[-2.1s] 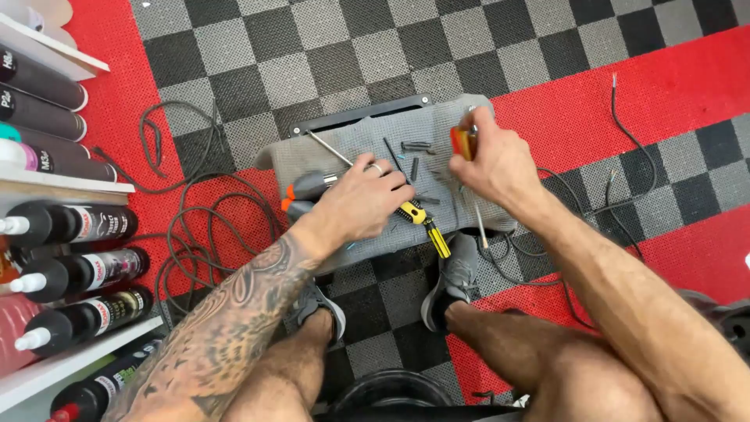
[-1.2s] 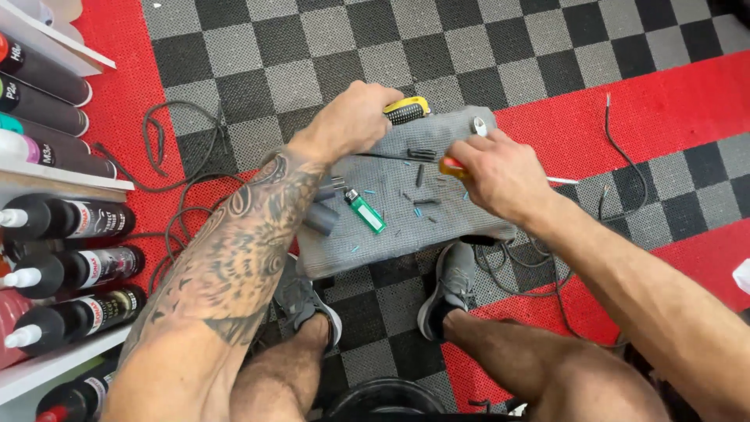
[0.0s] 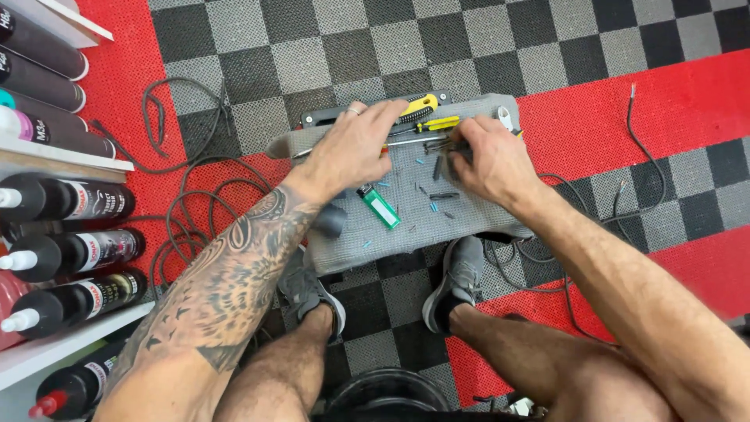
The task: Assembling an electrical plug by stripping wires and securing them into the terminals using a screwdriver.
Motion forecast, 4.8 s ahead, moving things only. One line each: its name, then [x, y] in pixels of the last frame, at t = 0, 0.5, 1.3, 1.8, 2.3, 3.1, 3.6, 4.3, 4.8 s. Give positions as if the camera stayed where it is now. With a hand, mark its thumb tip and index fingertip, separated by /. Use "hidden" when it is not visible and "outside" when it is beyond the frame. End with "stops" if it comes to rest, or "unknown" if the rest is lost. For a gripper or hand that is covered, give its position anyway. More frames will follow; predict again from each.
green lighter: [380, 206] [380, 206] [389, 190] [721, 299] outside hidden hidden hidden hidden
bunch of wire insulation scraps: [438, 164] [431, 195] [433, 193] [435, 192] [435, 192] [435, 192] [435, 192] [411, 218] [408, 235]
left hand: [382, 159]/[403, 106] [381, 152]/[393, 123] [379, 145]/[391, 118] [482, 164]/[507, 136] unknown
right hand: [454, 158]/[457, 140] [428, 178]/[433, 168] [394, 205]/[401, 187] [728, 336]/[743, 324] outside [486, 191]/[477, 169] [484, 156]/[474, 153] [433, 221]/[437, 217] [451, 245]/[442, 238]

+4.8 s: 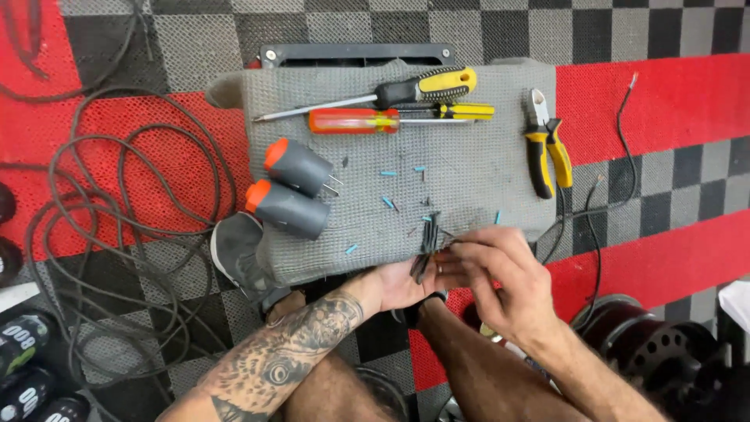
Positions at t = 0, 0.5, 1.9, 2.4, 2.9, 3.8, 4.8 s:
large yellow and black screwdriver: [382, 96] [382, 96] [382, 96] [382, 96] [382, 96] [382, 96] [415, 118]
gray and orange pronged plug: [299, 166] [299, 166] [299, 166] [299, 166] [299, 166] [299, 166] [352, 188]
bunch of wire insulation scraps: [428, 244] [424, 249] [364, 290] [373, 277] hidden hidden hidden
left hand: [440, 243]/[471, 246] [428, 258]/[460, 258] [389, 244]/[422, 246] [385, 243]/[419, 249] [393, 270]/[415, 276] [361, 288]/[371, 272] [367, 215]/[365, 176]
right hand: [471, 254]/[461, 245] [476, 234]/[466, 212] [339, 278]/[333, 258] [415, 297]/[401, 274] [495, 294]/[481, 290] [574, 221]/[571, 201] [457, 137]/[446, 104]

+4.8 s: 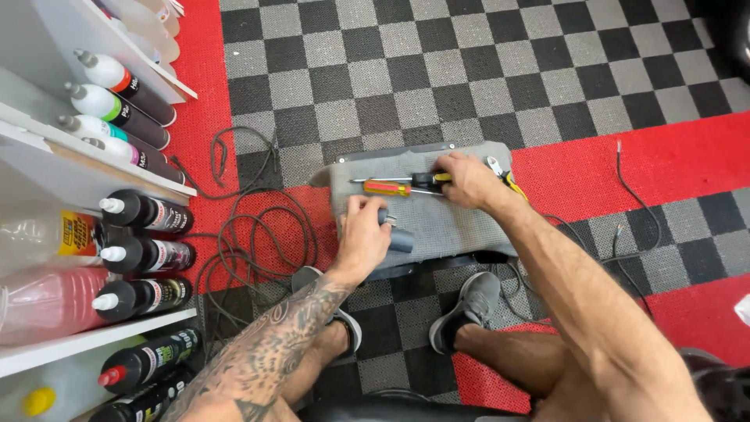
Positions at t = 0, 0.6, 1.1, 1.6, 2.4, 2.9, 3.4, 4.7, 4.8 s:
large yellow and black screwdriver: [418, 181] [535, 245] [489, 345] [489, 328] [421, 346] [424, 301] [425, 283] [431, 275] [427, 274]
gray and orange pronged plug: [379, 215] [368, 263] [330, 257] [325, 255] [291, 254] [289, 244] [286, 242] stops
left hand: [386, 226]/[385, 207] [371, 304]/[365, 233] [328, 245]/[336, 242] [328, 244]/[329, 242] [300, 232]/[287, 242] [290, 219]/[278, 232] [280, 214]/[273, 230] [261, 213]/[265, 226] [267, 212]/[269, 227]
right hand: [444, 188]/[436, 171] [568, 284]/[576, 248] [539, 374]/[543, 341] [538, 358]/[538, 327] [449, 371]/[428, 341] [489, 287]/[464, 296] [507, 280]/[472, 271] [473, 306]/[499, 238] [486, 295]/[489, 240]

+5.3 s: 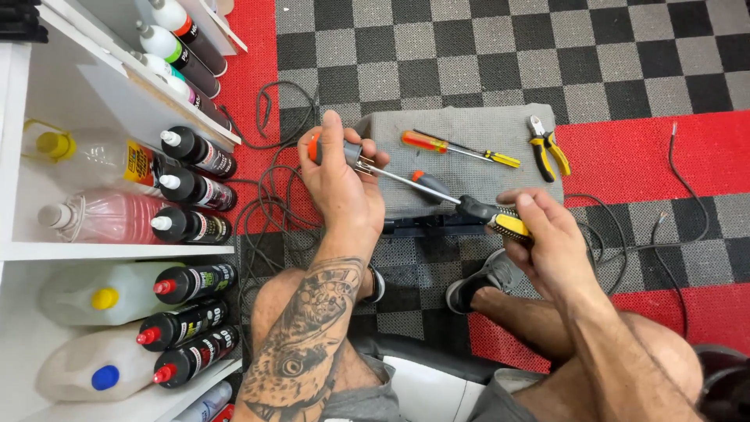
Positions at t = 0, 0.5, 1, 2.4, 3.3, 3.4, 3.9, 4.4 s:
large yellow and black screwdriver: [464, 205] [476, 187] [498, 222] [470, 213] [509, 234] [513, 238] [575, 234] [599, 208]
gray and orange pronged plug: [339, 151] [342, 148] [420, 164] [381, 152] [420, 175] stops
gray and orange socket connector: [429, 186] [429, 186] [429, 186] [429, 186] [469, 196] [468, 187] [444, 179] [445, 182]
left hand: [324, 115]/[325, 131] [328, 112]/[330, 130] [410, 153]/[406, 143] [392, 135]/[381, 135] [467, 181]/[458, 158] [459, 174]/[459, 161] [418, 152]/[448, 171] [420, 154]/[437, 165]
right hand: [527, 196]/[506, 190] [516, 226]/[560, 182] [454, 194]/[456, 183] [433, 165]/[434, 161] [458, 214]/[472, 184] [456, 220]/[475, 172] [697, 209]/[731, 209] outside

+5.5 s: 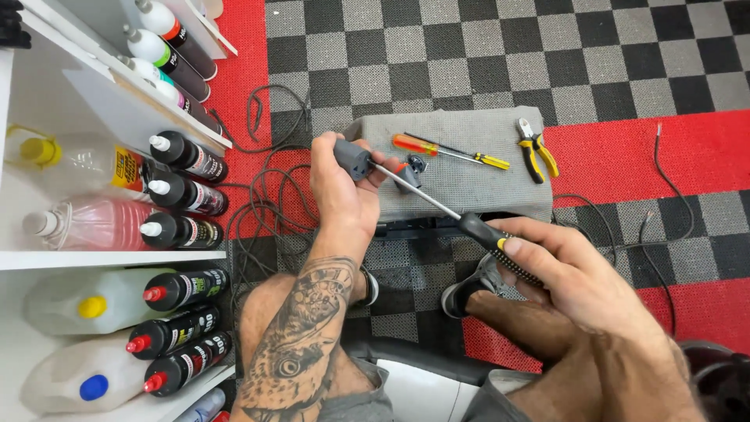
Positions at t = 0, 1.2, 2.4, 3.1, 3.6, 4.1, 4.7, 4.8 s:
large yellow and black screwdriver: [466, 223] [448, 210] [451, 188] [458, 182] [459, 190] [495, 174] [530, 136] [530, 136]
gray and orange socket connector: [353, 159] [323, 158] [317, 158] [316, 154] [315, 158] [310, 153] [386, 159] [403, 164]
left hand: [332, 135]/[344, 140] [324, 134]/[303, 138] [317, 131]/[301, 138] [312, 131]/[299, 137] [313, 131]/[301, 137] [308, 125]/[299, 132] [375, 133]/[383, 143] [391, 137]/[397, 146]
right hand: [506, 242]/[480, 233] [512, 202]/[493, 208] [519, 198]/[527, 172] [506, 219]/[533, 168] [534, 184]/[509, 172] [529, 181]/[528, 164] [477, 163]/[482, 149] [435, 186]/[444, 160]

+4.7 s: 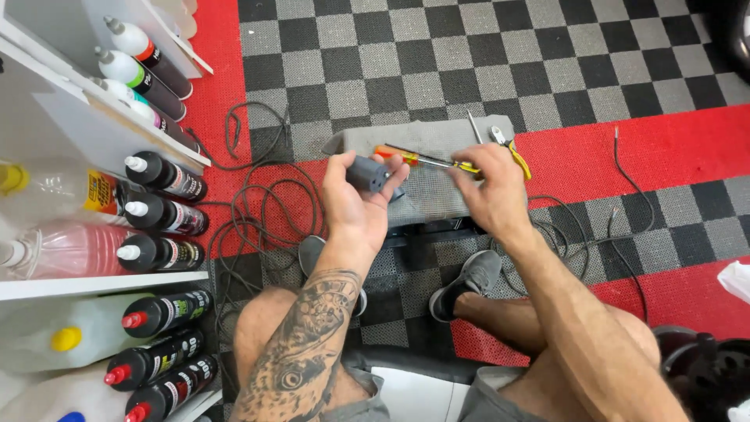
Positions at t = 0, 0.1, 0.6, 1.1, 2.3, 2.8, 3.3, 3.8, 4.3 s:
gray and orange socket connector: [366, 175] [383, 179] [407, 182] [396, 182] [377, 174] [372, 176] [371, 176] [369, 172] [377, 169]
dark round socket insert: hidden hidden [437, 185] [463, 157] [479, 169] [445, 179] [411, 189] [411, 191] [455, 162]
left hand: [354, 151]/[363, 160] [370, 154]/[376, 162] [401, 155]/[399, 164] [395, 161]/[394, 171] [375, 153]/[373, 162] [368, 155]/[366, 159] [365, 155]/[364, 158] [362, 155]/[363, 157] [372, 154]/[370, 148]
right hand: [453, 175]/[456, 161] [415, 199]/[422, 174] [434, 202]/[450, 168] [475, 158]/[466, 154] [474, 152]/[476, 161] [402, 199]/[415, 171] [386, 193]/[401, 170] [390, 200]/[401, 178] [464, 171]/[455, 145]

